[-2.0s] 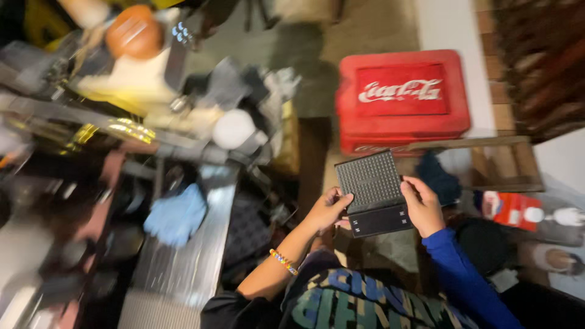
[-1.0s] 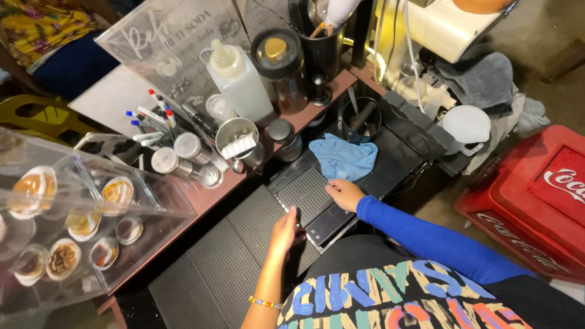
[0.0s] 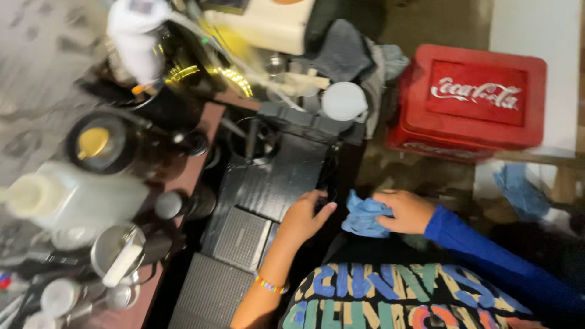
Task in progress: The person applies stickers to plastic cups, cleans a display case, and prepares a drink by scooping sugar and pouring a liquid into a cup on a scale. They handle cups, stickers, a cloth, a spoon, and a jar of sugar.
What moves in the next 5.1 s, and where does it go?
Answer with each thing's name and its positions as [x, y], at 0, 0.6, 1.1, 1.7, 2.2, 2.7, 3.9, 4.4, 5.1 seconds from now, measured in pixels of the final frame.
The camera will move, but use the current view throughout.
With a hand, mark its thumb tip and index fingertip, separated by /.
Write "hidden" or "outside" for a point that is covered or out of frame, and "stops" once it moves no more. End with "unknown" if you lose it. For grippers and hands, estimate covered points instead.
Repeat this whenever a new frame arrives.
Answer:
light blue cloth: [366, 216] [300, 149] [488, 180] outside outside outside outside outside outside
left hand: [333, 205]/[322, 195] [288, 153]/[276, 139] [466, 182]/[481, 174] outside outside outside outside outside outside
right hand: [378, 218]/[377, 204] [443, 198]/[434, 182] [475, 191]/[475, 175] outside outside outside outside outside outside

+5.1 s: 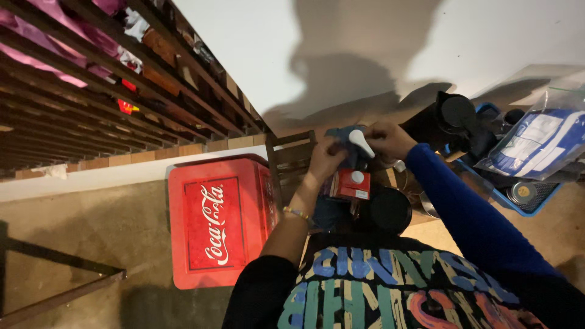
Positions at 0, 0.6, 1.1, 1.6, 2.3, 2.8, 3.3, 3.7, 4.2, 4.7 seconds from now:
light blue cloth: [346, 146] [350, 151] [345, 153] [349, 156] [372, 155] [398, 113] outside outside outside outside
left hand: [346, 151]/[344, 143] [344, 150]/[340, 141] [346, 142]/[344, 140] [347, 142]/[346, 144] [367, 145]/[369, 143] [399, 132]/[400, 127] [565, 255]/[579, 262] outside outside outside
right hand: [364, 143]/[362, 136] [370, 143]/[366, 138] [365, 161]/[364, 148] [365, 161]/[365, 151] [387, 141]/[387, 140] [471, 171]/[485, 153] outside outside outside outside

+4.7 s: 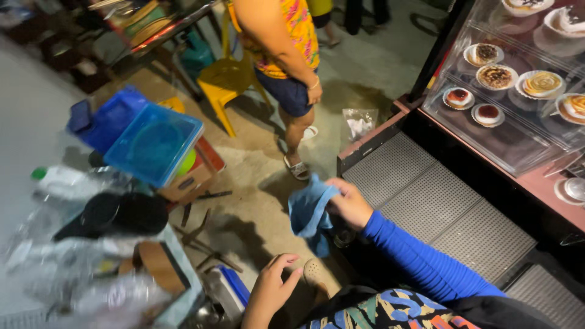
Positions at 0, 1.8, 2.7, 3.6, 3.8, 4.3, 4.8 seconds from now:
light blue cloth: [311, 210] [347, 144] stops
left hand: [300, 270]/[294, 256] outside [421, 173]/[418, 165] [358, 139]/[438, 128] [401, 130]/[423, 134] [406, 154]/[398, 165] [415, 131]/[402, 143]
right hand: [325, 189]/[320, 189] outside outside/[581, 297] outside outside/[574, 258] [538, 252]/[521, 272] [436, 234]/[436, 241]

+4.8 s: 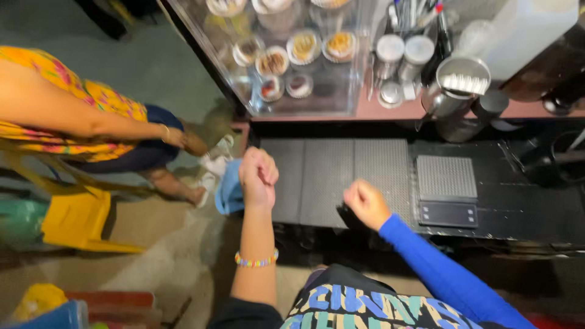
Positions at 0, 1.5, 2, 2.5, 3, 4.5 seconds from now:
black tweezers: hidden hidden hidden [488, 160] [415, 161] [415, 72]
clear acrylic display case door: [292, 59] [292, 59] [292, 59] [292, 59] [292, 59] [263, 11]
left hand: [256, 148]/[257, 165] [432, 187]/[423, 183] [487, 189]/[479, 179] [459, 172]/[448, 166] [394, 161]/[391, 161] outside
right hand: [349, 192]/[354, 196] [521, 154]/[521, 151] [509, 181]/[517, 163] [491, 171]/[497, 176] [434, 172]/[430, 159] [420, 96]/[428, 81]

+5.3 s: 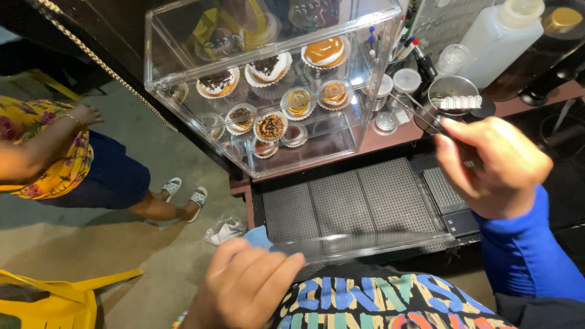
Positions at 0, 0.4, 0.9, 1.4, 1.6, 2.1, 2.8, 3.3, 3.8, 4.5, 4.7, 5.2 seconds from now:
light blue cloth: [257, 239] [257, 239] [257, 239] [257, 239] [257, 239] [270, 263] [267, 265] [265, 266] [259, 256] stops
black tweezers: [420, 111] [374, 90] [367, 84] [366, 94] [324, 154] [267, 237] [274, 236] [312, 211] [340, 153] [322, 143] [320, 141] [311, 161]
clear acrylic display case door: [352, 247] [308, 278] stops
left hand: [286, 276]/[295, 256] outside/[287, 291] [268, 233]/[262, 215] [253, 225]/[245, 214] [231, 231]/[226, 225] [261, 243]/[258, 241] [262, 244]/[255, 239] [258, 245]/[252, 240] [261, 201]/[257, 198] stops
right hand: [448, 137]/[452, 127] [387, 106]/[395, 104] [378, 99]/[386, 98] [383, 109]/[390, 109] [365, 162]/[368, 160] [288, 237]/[289, 232] [290, 239]/[289, 233] [318, 216]/[317, 210] [338, 161]/[345, 161] [312, 143]/[318, 146] [312, 142]/[317, 140] [308, 142]/[315, 139]

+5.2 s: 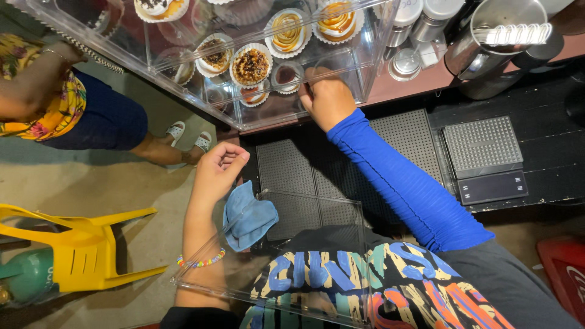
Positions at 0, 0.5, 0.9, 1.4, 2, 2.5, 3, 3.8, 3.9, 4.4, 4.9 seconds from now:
light blue cloth: [249, 217] [249, 217] [250, 217] [252, 217] [254, 220] [258, 217] [251, 218] [242, 230] stops
black tweezers: [299, 115] [285, 143] [275, 166] [252, 195] [250, 191] [260, 186] [274, 187] [369, 161] [369, 161] hidden hidden
clear acrylic display case door: [285, 251] [285, 251] [285, 251] [285, 251] [285, 251] [285, 251] [285, 251] [296, 215] [296, 180] [256, 129] [252, 78]
left hand: [246, 156]/[243, 155] [244, 159]/[242, 157] [245, 197]/[237, 192] [234, 192]/[240, 190] [244, 195]/[246, 192] [247, 190]/[251, 190] [238, 192]/[240, 187] [255, 202]/[255, 189] [254, 191]/[252, 177] [192, 139]/[175, 142] [211, 122]/[191, 113]
right hand: [301, 87]/[310, 83] [304, 87]/[312, 85] [288, 172]/[290, 167] [273, 194]/[271, 188] [270, 191]/[270, 185] [282, 183]/[282, 178] [294, 185]/[292, 179] [364, 216]/[354, 205] [370, 192]/[367, 184] [395, 89]/[393, 79] [381, 74]/[385, 66]

